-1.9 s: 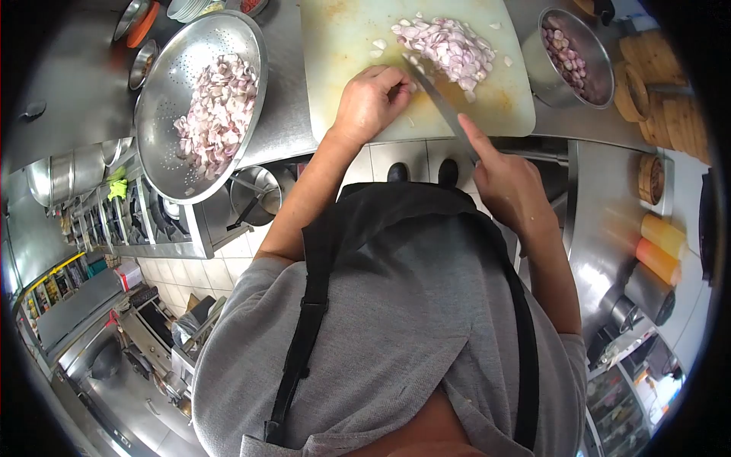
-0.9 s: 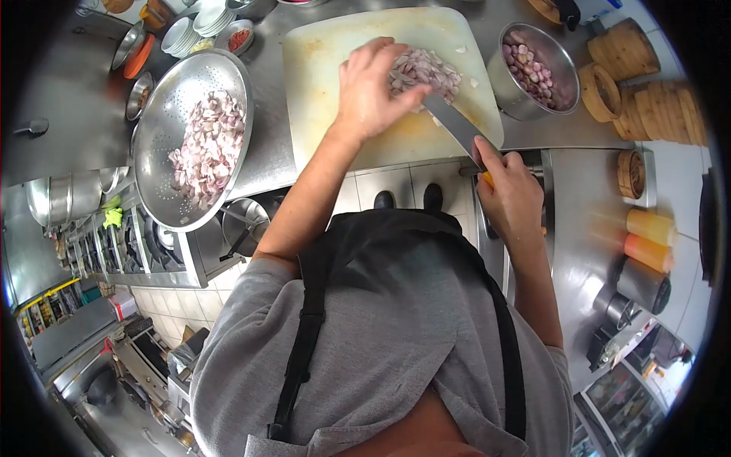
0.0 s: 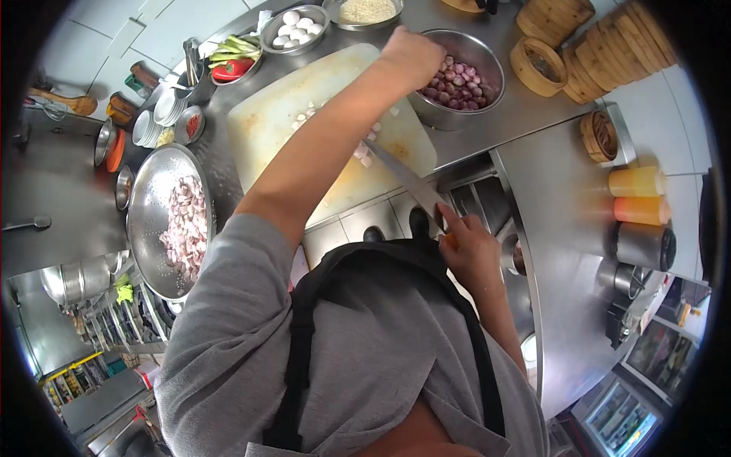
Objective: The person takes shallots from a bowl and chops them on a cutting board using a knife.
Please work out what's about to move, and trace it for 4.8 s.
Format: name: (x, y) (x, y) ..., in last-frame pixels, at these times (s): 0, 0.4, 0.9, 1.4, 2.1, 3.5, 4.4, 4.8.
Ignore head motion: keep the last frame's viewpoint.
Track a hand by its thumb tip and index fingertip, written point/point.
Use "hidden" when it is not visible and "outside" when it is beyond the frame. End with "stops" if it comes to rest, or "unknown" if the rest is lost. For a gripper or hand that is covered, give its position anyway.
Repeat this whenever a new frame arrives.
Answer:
kitchen knife with orange handle: (420, 191) (424, 200) (440, 194) (358, 189) (345, 195) (349, 196) (353, 191) (354, 192)
peeled shallot: hidden hidden (336, 102) (301, 178) (307, 176) (305, 173) (315, 166) (319, 168)
left hand: (428, 59)/(437, 54) (432, 76)/(430, 68) (343, 107)/(334, 94) (304, 187)/(299, 175) (307, 182)/(302, 178) (307, 182)/(301, 177) (317, 180)/(311, 174) (316, 178)/(311, 173)
right hand: (444, 240)/(442, 206) (443, 245)/(444, 212) (446, 235)/(447, 203) (399, 226)/(376, 185) (399, 236)/(359, 200) (392, 229)/(357, 195) (398, 228)/(364, 193) (398, 226)/(363, 192)

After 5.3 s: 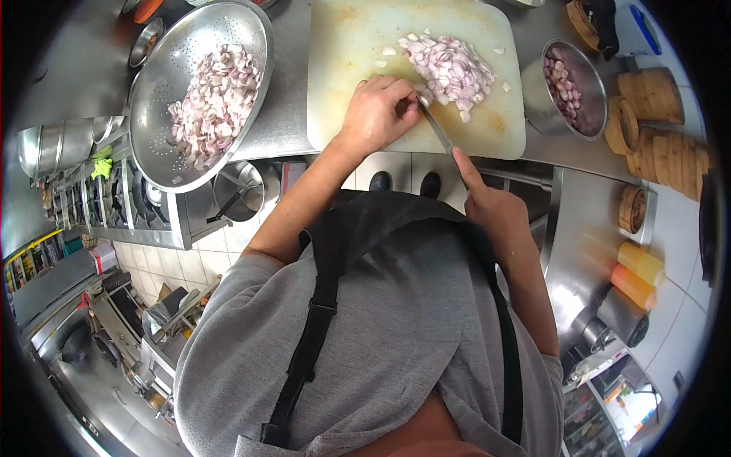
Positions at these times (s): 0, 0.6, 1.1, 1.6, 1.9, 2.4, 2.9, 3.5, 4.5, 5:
kitchen knife with orange handle: (448, 146) (448, 148) (459, 143) (446, 144) (442, 143) (441, 145) (441, 147) (441, 146) (438, 147) (417, 145)
peeled shallot: (419, 101) (418, 101) (404, 105) (405, 100) (408, 100) (407, 101) (407, 99) (405, 95) (406, 99) (371, 81)
left hand: (410, 109)/(408, 103) (411, 107)/(408, 100) (404, 107)/(402, 96) (402, 107)/(401, 101) (399, 106)/(400, 99) (400, 107)/(400, 100) (399, 106)/(400, 100) (399, 107)/(399, 100) (400, 107)/(399, 99) (363, 74)/(362, 68)
right hand: (474, 200)/(460, 151) (475, 201)/(462, 152) (483, 198)/(475, 149) (475, 205)/(460, 155) (472, 202)/(455, 152) (470, 203)/(452, 153) (469, 202)/(450, 153) (468, 205)/(451, 154) (467, 199)/(450, 152) (448, 173)/(430, 130)

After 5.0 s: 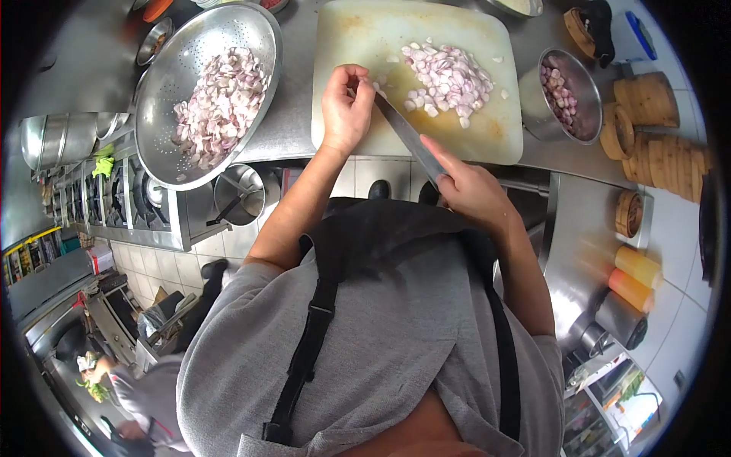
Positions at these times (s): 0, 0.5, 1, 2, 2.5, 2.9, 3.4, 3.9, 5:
kitchen knife with orange handle: (418, 149) (495, 117) (494, 137) (518, 200) (522, 209) (520, 184) (464, 147) (446, 154) (447, 152)
pile of sliced shallots: (450, 78) (450, 78) (473, 81) (451, 78) stops
peeled shallot: hidden hidden hidden hidden hidden (557, 65) (387, 105) (389, 107) (395, 113)
left hand: (367, 80)/(366, 74) (400, 103)/(400, 83) (477, 97)/(467, 43) (564, 83)/(564, 78) (549, 81)/(547, 75) (545, 77)/(554, 61) (387, 116)/(384, 105) (390, 112)/(386, 104) (393, 118)/(391, 110)
right hand: (448, 176)/(431, 135) (507, 169)/(507, 121) (502, 186)/(508, 145) (510, 248)/(529, 224) (513, 256)/(528, 236) (513, 234)/(520, 212) (480, 192)/(485, 161) (465, 200)/(459, 151) (474, 208)/(458, 161)

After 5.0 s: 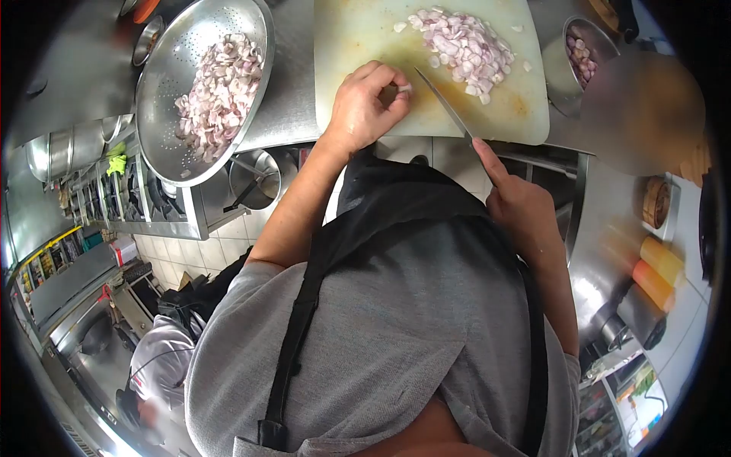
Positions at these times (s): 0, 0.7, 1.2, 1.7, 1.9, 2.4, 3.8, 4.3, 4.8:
kitchen knife with orange handle: (465, 131) (456, 137) (452, 135) (459, 129) (468, 124) (459, 129) (470, 146) stops
peeled shallot: (404, 89) (406, 88) (405, 88) (409, 89) (421, 92) (419, 83) (405, 72) (411, 81) (415, 82)
left hand: (403, 95)/(400, 86) (404, 93)/(400, 84) (404, 95)/(399, 86) (409, 93)/(409, 85) (417, 96)/(420, 88) (414, 90)/(413, 83) (409, 82)/(403, 66) (405, 88)/(403, 77) (414, 87)/(408, 79)
right hand: (496, 195)/(478, 142) (494, 202)/(468, 146) (487, 201)/(464, 144) (494, 191)/(473, 137) (497, 183)/(481, 129) (495, 195)/(473, 137) (486, 206)/(485, 147) (491, 210)/(498, 176) (492, 210)/(499, 188)

